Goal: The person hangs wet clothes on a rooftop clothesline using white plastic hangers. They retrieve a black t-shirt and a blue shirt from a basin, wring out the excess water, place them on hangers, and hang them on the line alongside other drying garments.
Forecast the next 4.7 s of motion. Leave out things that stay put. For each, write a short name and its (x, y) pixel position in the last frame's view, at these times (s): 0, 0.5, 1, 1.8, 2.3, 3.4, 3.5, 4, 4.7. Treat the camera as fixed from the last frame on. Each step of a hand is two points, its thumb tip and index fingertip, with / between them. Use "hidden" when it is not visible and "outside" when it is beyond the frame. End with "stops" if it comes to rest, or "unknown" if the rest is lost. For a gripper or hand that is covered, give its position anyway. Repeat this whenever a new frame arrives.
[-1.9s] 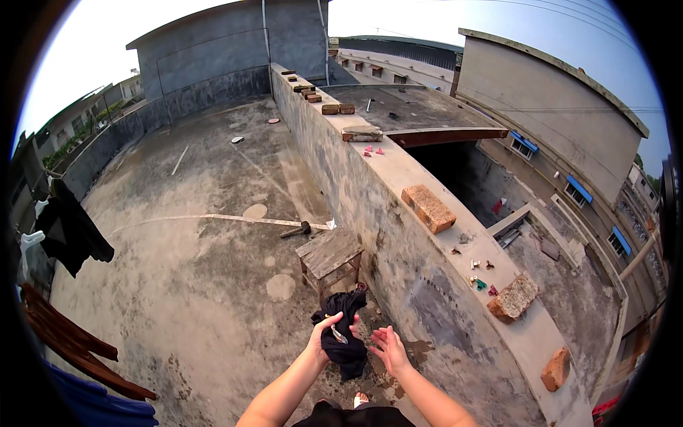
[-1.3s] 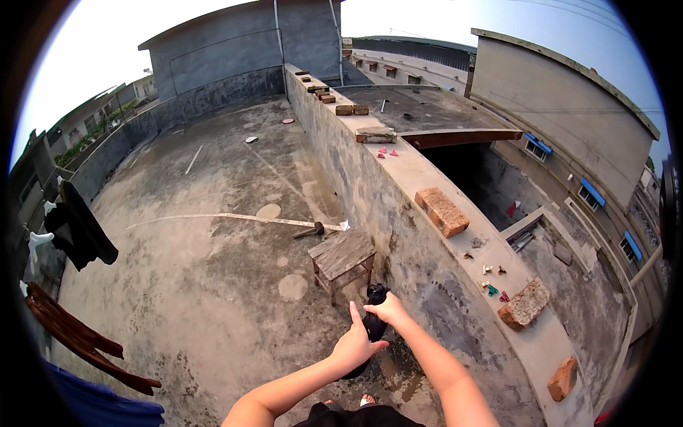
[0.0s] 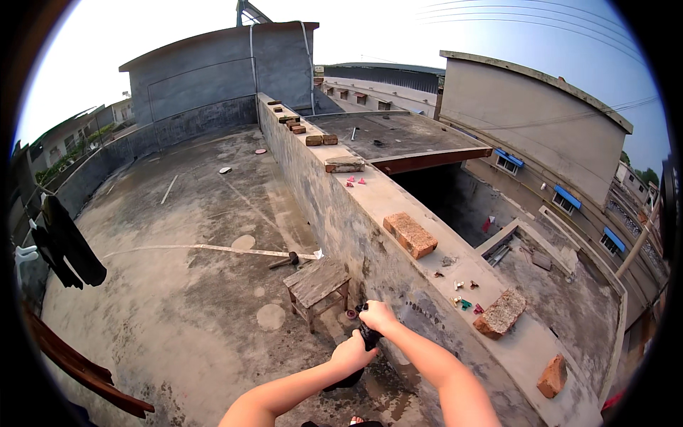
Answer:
black printed t-shirt: (367, 337) (356, 353) (370, 352) (358, 358) (348, 353) (362, 345) (361, 344) (340, 331) (351, 330)
left hand: (378, 352)/(357, 340) (369, 333)/(367, 335) (371, 338)/(385, 356) (375, 352)/(355, 347) (343, 334)/(356, 338) (380, 397)/(390, 389) (380, 397)/(385, 390) (352, 370)/(351, 361) (327, 365)/(336, 358)
right hand: (364, 314)/(367, 310) (366, 315)/(386, 292) (393, 303)/(381, 290) (359, 318)/(365, 318) (366, 311)/(374, 309) (343, 309)/(351, 324) (337, 307)/(345, 320) (325, 288)/(330, 303) (354, 295)/(350, 306)

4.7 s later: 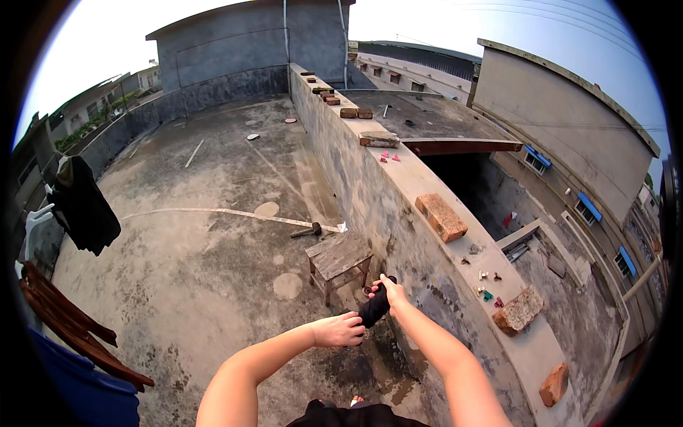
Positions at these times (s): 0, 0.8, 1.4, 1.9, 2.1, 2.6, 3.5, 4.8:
black printed t-shirt: (375, 307) (360, 307) (268, 325) (212, 350) (198, 348) (161, 330) (183, 368) (181, 397)
left hand: (346, 342)/(356, 336) (260, 323)/(269, 328) (242, 333)/(245, 327) (176, 321)/(177, 316) (152, 326)/(148, 321) (147, 313)/(141, 299) (221, 387)/(209, 392) outside
right hand: (382, 273)/(375, 283) (365, 246)/(357, 257) (253, 278)/(262, 294) (217, 324)/(213, 306) (229, 305)/(227, 302) (189, 323)/(180, 305) (155, 352)/(149, 347) (157, 357)/(151, 358)

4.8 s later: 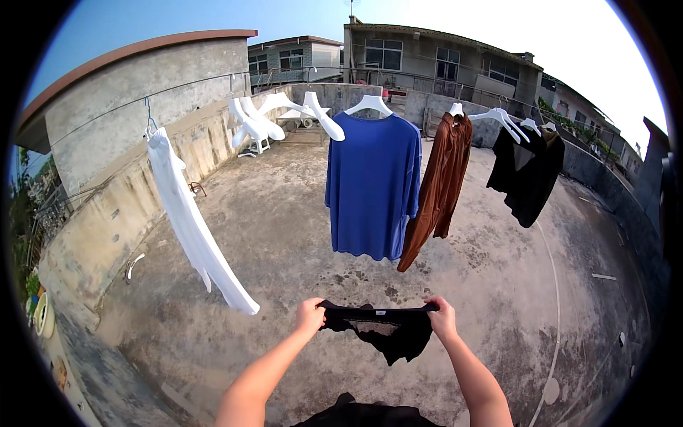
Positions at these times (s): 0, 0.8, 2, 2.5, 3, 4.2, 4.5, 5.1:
black printed t-shirt: (384, 329) (344, 341) (493, 263) (503, 221) (504, 198) (525, 221) (535, 218) (530, 215)
white plastic hanger: (495, 115) (495, 115) (495, 115) (495, 115) (495, 115) (514, 171) (532, 193) (555, 182)
left hand: (320, 307)/(326, 304) (299, 295)/(300, 292) (475, 227)/(479, 220) (499, 203)/(501, 196) (494, 188)/(494, 180) (514, 206)/(503, 192) (522, 206)/(517, 185) (519, 198)/(518, 189)
right hand: (428, 311)/(427, 303) (384, 336)/(372, 324) (508, 272)/(505, 262) (527, 219)/(523, 215) (510, 150)/(511, 138) (523, 195)/(517, 188) (542, 214)/(537, 207) (558, 205)/(552, 205)

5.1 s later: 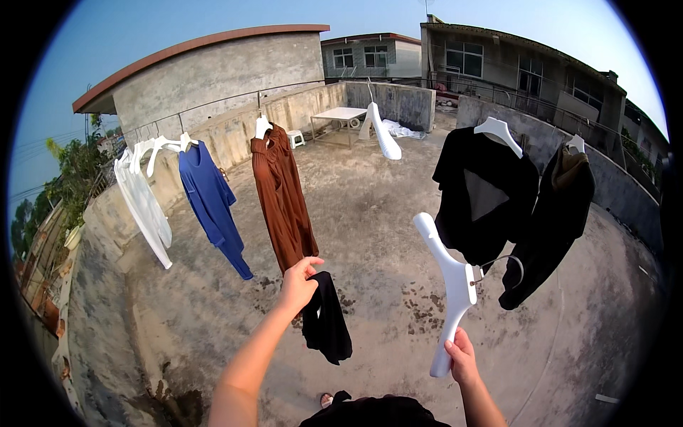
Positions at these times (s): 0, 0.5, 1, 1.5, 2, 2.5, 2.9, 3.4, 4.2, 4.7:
black printed t-shirt: (326, 320) (341, 333) (399, 342) (385, 327) (368, 343) (365, 354) (384, 345) (383, 340) (411, 334) (379, 335)
white plastic hanger: (456, 288) (440, 322) (434, 306) (451, 282) (441, 292) (386, 317) (402, 315) (421, 305) (421, 303) (382, 286)
left hand: (314, 281)/(321, 264) (336, 286)/(339, 280) (401, 304)/(398, 297) (399, 327)/(410, 286) (368, 328)/(393, 296) (333, 354)/(347, 322) (344, 349)/(362, 319) (340, 342)/(342, 303) (370, 335)/(363, 301) (337, 318)/(332, 303)
right hand: (445, 343)/(441, 332) (393, 319)/(392, 315) (380, 312)/(378, 320) (394, 308)/(389, 306) (394, 327)/(399, 320) (440, 308)/(431, 310) (426, 322)/(425, 317) (441, 312)/(448, 299) (452, 308)/(457, 294) (456, 301)/(458, 290)

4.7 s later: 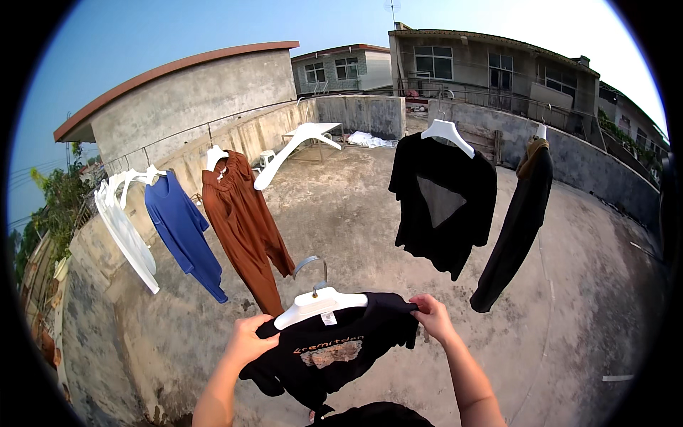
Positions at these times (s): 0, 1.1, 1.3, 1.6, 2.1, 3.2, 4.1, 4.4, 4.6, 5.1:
black printed t-shirt: (331, 350) (267, 265) (283, 237) (307, 205) (319, 205) (305, 211) hidden hidden hidden hidden
white plastic hanger: (318, 303) (259, 211) (277, 180) (296, 142) (303, 142) (295, 143) hidden hidden hidden hidden
white plastic hanger: (304, 133) (316, 132) (369, 130) (390, 130) (396, 133) (379, 146) hidden hidden hidden hidden
left hand: (279, 335)/(274, 321) (245, 256)/(239, 249) (260, 220)/(256, 215) (285, 170)/(276, 173) (293, 179)/(285, 179) (209, 370)/(182, 370) (139, 388)/(122, 391) (113, 358)/(101, 362) (110, 350)/(99, 354) (89, 317)/(81, 318)
right hand: (411, 312)/(412, 300) (339, 169)/(337, 159) (388, 168)/(388, 160) (407, 173)/(407, 164) (397, 179)/(400, 170) (283, 312)/(279, 299) (158, 340)/(154, 322) (128, 317)/(128, 303) (121, 314)/(121, 302) unknown

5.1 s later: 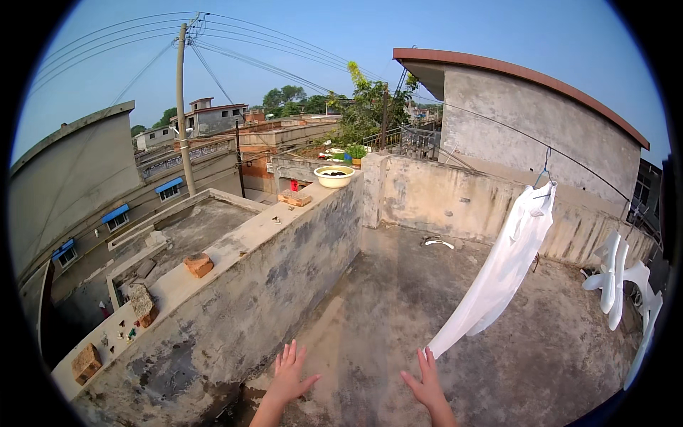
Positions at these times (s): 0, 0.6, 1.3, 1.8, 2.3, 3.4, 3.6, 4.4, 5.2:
navy blue shirt: (329, 174) (329, 174) (329, 174) (329, 174) (327, 187) (335, 144) (332, 146) (333, 154) (334, 220)
left hand: (322, 377)/(302, 348) (336, 268)/(321, 251) (345, 203)/(338, 194) (337, 180)/(331, 174) (328, 182)/(319, 182) (335, 140)/(331, 136) (333, 138)/(328, 134) (326, 169)/(333, 175) (333, 220)/(325, 221)

